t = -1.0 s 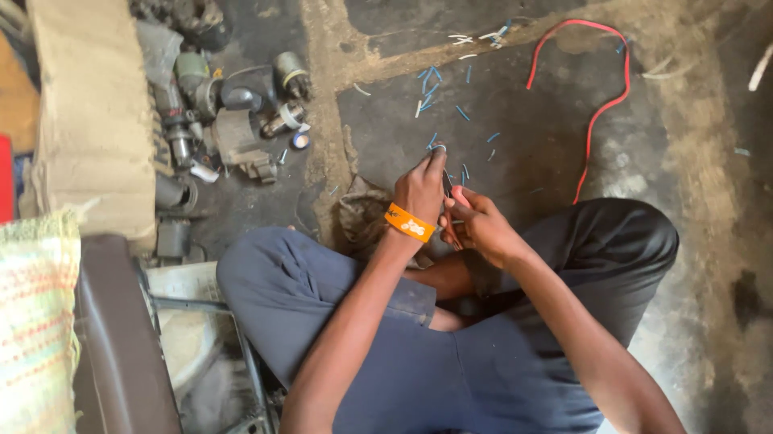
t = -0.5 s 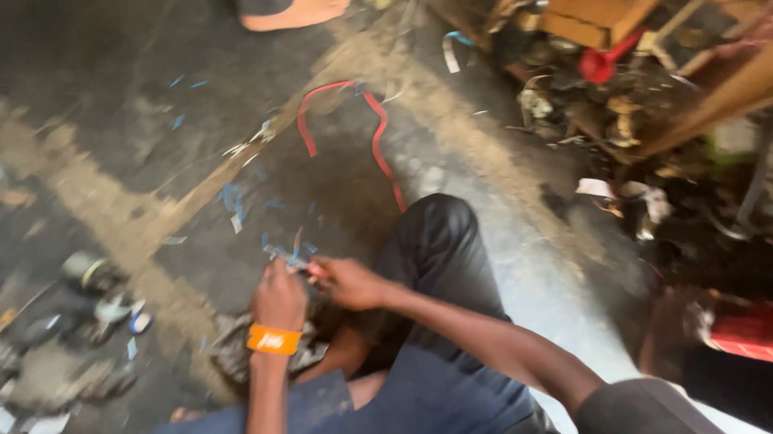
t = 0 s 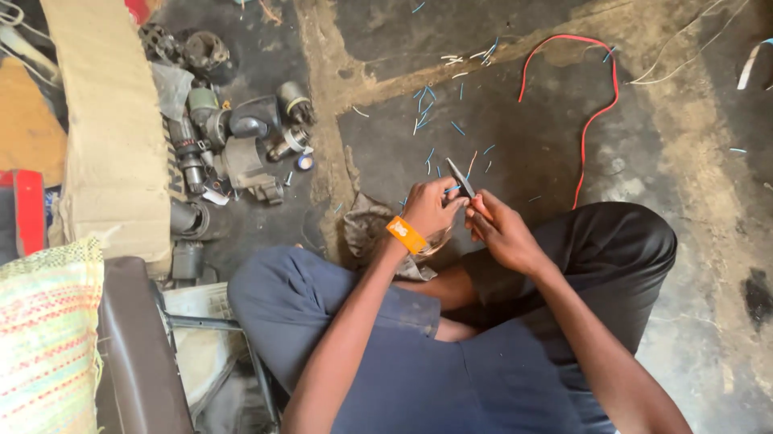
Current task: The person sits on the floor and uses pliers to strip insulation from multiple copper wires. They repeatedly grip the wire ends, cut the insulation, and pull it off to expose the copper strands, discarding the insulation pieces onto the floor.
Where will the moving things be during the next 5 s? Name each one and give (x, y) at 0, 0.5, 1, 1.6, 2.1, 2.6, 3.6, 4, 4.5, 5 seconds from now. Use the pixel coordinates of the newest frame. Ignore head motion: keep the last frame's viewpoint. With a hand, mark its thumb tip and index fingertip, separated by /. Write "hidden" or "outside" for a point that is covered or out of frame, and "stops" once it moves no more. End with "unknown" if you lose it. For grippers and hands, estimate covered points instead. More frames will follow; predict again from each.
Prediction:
orange-handled needle-nose pliers: (472, 197) (476, 191) (492, 182) (468, 191) (468, 191) (470, 186) (471, 188) (494, 185) (487, 198) (453, 198)
short blue copper wires: (452, 189) (454, 185) (443, 181) (426, 179) (432, 187) (437, 185) (432, 182) (401, 170) (417, 178) (424, 178)
left hand: (465, 200)/(450, 197) (468, 193)/(442, 199) (462, 184)/(436, 197) (450, 186)/(416, 195) (460, 191)/(427, 201) (461, 184)/(431, 204) (455, 181)/(420, 200) (418, 166)/(401, 192) (425, 181)/(422, 185) (426, 185)/(431, 170)
right hand: (467, 209)/(468, 214) (470, 202)/(470, 209) (489, 184)/(485, 190) (466, 201)/(464, 195) (465, 204)/(461, 191) (464, 200)/(465, 198) (461, 199)/(479, 172) (484, 183)/(486, 194) (481, 216)/(477, 203) (463, 217)/(453, 189)

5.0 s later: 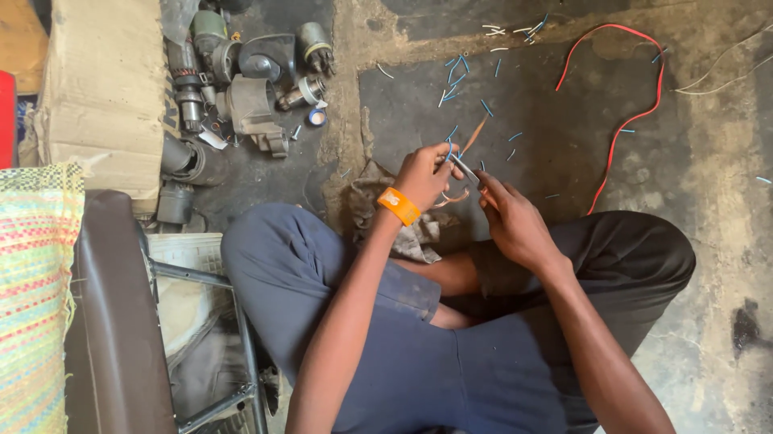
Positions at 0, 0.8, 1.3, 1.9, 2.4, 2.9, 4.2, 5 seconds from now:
orange-handled needle-nose pliers: (479, 182) (500, 175) (492, 180) (495, 180) (495, 178) (491, 183) (472, 192) (499, 180)
short blue copper wires: (451, 156) (479, 148) (466, 160) (474, 170) (478, 167) (473, 171) (455, 146) (484, 170)
left hand: (452, 163)/(459, 148) (468, 149)/(448, 115) (472, 158)/(469, 157) (483, 171)/(477, 167) (486, 165)/(483, 168) (480, 171)/(476, 171) (458, 150)/(461, 134) (491, 177)/(480, 172)
right hand: (486, 204)/(481, 173) (492, 191)/(495, 180) (488, 193)/(487, 174) (487, 193)/(492, 166) (486, 189)/(492, 160) (486, 196)/(488, 171) (468, 193)/(466, 200) (493, 190)/(495, 187)

